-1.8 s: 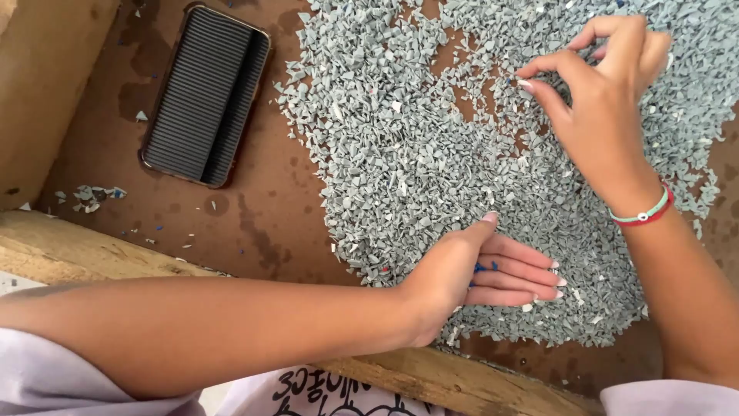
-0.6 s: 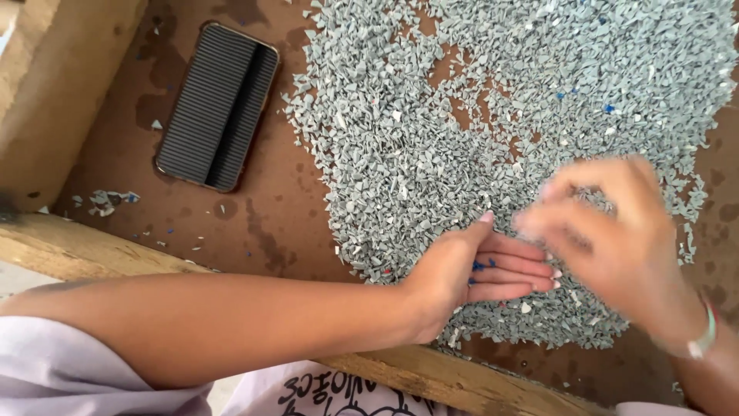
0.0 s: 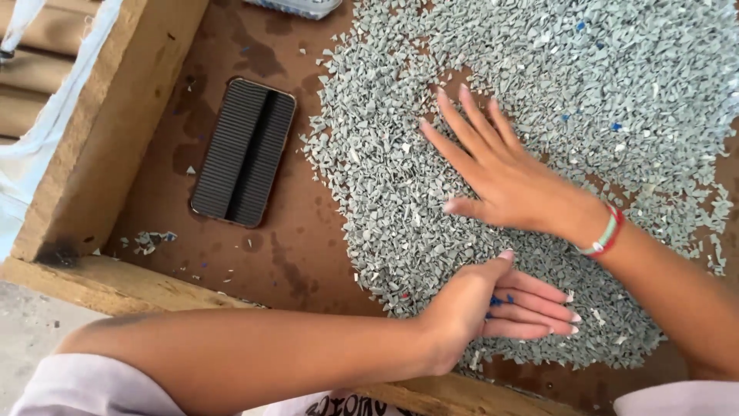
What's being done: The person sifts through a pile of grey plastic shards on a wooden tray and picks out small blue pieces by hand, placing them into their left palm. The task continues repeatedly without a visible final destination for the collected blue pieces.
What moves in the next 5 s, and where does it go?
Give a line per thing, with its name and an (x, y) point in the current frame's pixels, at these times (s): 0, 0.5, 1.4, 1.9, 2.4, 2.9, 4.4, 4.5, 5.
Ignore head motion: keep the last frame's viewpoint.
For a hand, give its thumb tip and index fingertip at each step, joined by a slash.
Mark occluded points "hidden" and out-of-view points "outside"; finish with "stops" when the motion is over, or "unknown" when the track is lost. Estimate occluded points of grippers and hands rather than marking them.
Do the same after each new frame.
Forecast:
bunch of small blue plastic pieces: (498, 302) (500, 304) (501, 303) (499, 305) (493, 278) hidden hidden hidden hidden
pile of grey plastic shards: (514, 179) (524, 178) (521, 171) (525, 175) (519, 175) (530, 179) stops
left hand: (511, 245)/(565, 302) (512, 248)/(568, 305) (517, 250)/(572, 308) (513, 245)/(570, 307) (497, 226)/(557, 272) (354, 30)/(327, 29) (354, 21)/(394, 41) (357, 42)/(406, 59) (384, 80)/(467, 68)
right hand: (447, 214)/(419, 123) (435, 114)/(451, 32) (368, 41)/outside (405, 199)/(381, 105) (556, 326)/(521, 291) (626, 361)/(608, 328) (651, 370)/(612, 362) (676, 362)/(618, 362) (647, 331)/(629, 314)

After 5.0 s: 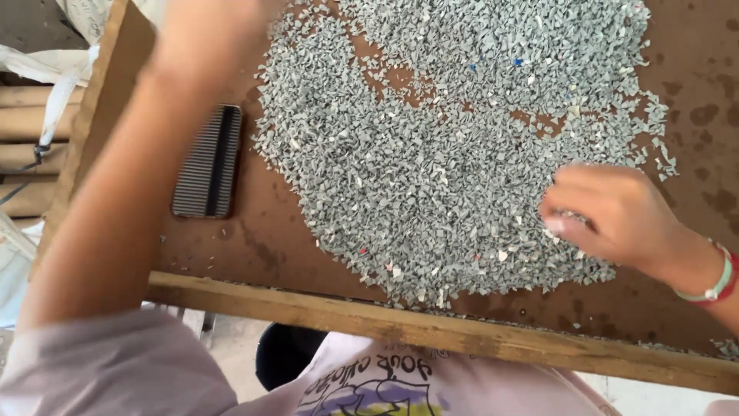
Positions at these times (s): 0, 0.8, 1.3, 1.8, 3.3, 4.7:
pile of grey plastic shards: (453, 133) (446, 138) (438, 143) (434, 154) stops
left hand: (284, 69)/(347, 43) (455, 299)/(401, 287) (455, 299)/(405, 286) (456, 302)/(403, 288) (475, 186)/(523, 205) (504, 268)/(527, 319)
right hand: (548, 221)/(551, 219) (488, 188)/(451, 127) (515, 294)/(467, 207) (549, 161)/(539, 145) (520, 198)/(517, 215) (501, 180)/(509, 169)

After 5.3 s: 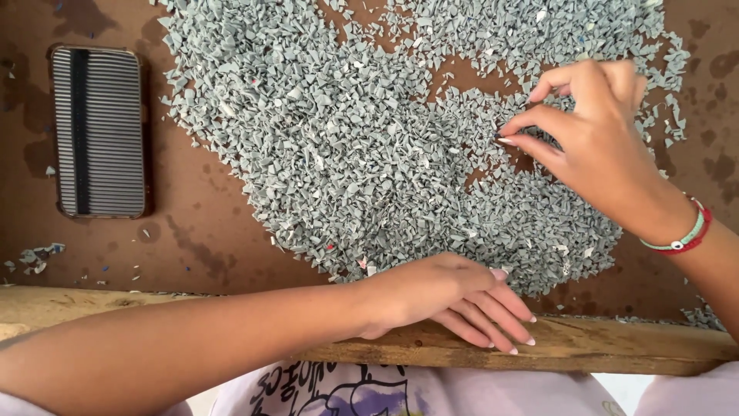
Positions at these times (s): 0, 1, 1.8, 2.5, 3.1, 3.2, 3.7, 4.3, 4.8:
left hand: (512, 271)/(533, 321) (483, 221)/(525, 269) (445, 188)/(495, 244) (404, 187)/(414, 236) (407, 185)/(419, 239) (408, 184)/(420, 237) (408, 183)/(421, 236) (406, 179)/(424, 225) (407, 178)/(425, 224)
right hand: (503, 142)/(513, 135) (512, 163)/(517, 148) (574, 119)/(541, 122) (481, 173)/(433, 91) (466, 70)/(480, 55) (463, 69)/(476, 53) (464, 70)/(474, 56) (465, 69)/(476, 55) (461, 70)/(472, 59)

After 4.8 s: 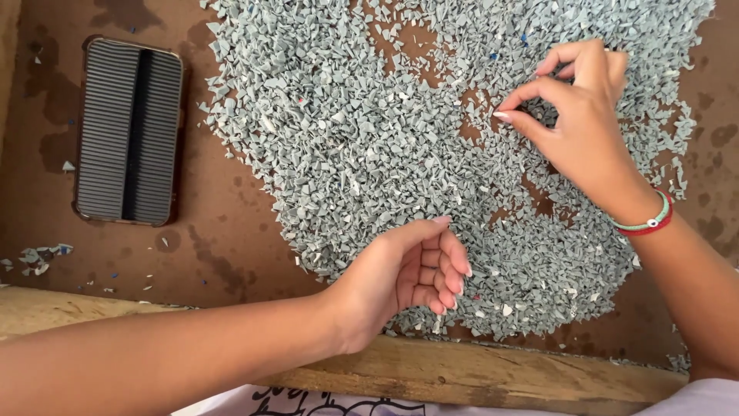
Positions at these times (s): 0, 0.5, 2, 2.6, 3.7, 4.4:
few small blue plastic pieces: hidden hidden hidden (418, 272) (411, 286) (411, 287)
left hand: (447, 221)/(465, 271) (436, 211)/(483, 260) (440, 218)/(496, 266) (423, 200)/(477, 235) (438, 217)/(486, 268) (439, 217)/(486, 272)
right hand: (497, 115)/(509, 107) (504, 165)/(514, 151) (495, 51)/(507, 62) (451, 268)/(448, 263) (509, 197)/(479, 105) (518, 117)/(515, 87)

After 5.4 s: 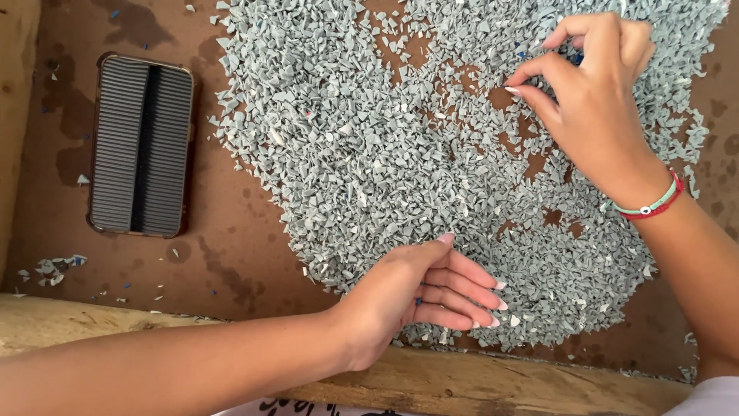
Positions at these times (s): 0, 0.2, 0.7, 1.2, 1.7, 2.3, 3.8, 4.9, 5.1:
right hand: (507, 82)/(520, 78) (505, 83)/(519, 79) (504, 119)/(523, 112) (460, 301)/(494, 280) (477, 194)/(504, 185) (448, 129)/(457, 119) (454, 129)/(469, 120) (445, 143)/(445, 44) (443, 176)/(401, 79)

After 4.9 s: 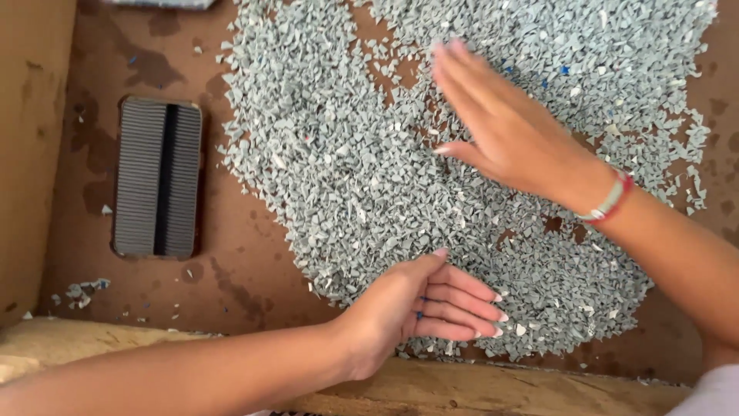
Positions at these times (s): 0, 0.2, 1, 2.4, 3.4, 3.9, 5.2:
few small blue plastic pieces: (420, 313) (419, 312) (421, 315) (418, 314) (410, 300) (413, 301) (406, 292)
left hand: (445, 245)/(495, 301) (443, 244)/(494, 301) (447, 246)/(494, 305) (445, 245)/(495, 301) (416, 225)/(478, 264) (421, 231)/(463, 264) (406, 215)/(472, 259)
right hand: (435, 162)/(430, 69) (433, 193)/(390, 104) (438, 213)/(385, 116) (444, 29)/(457, 26) (500, 171)/(500, 166) (443, 308)/(428, 282) (449, 145)/(466, 131)

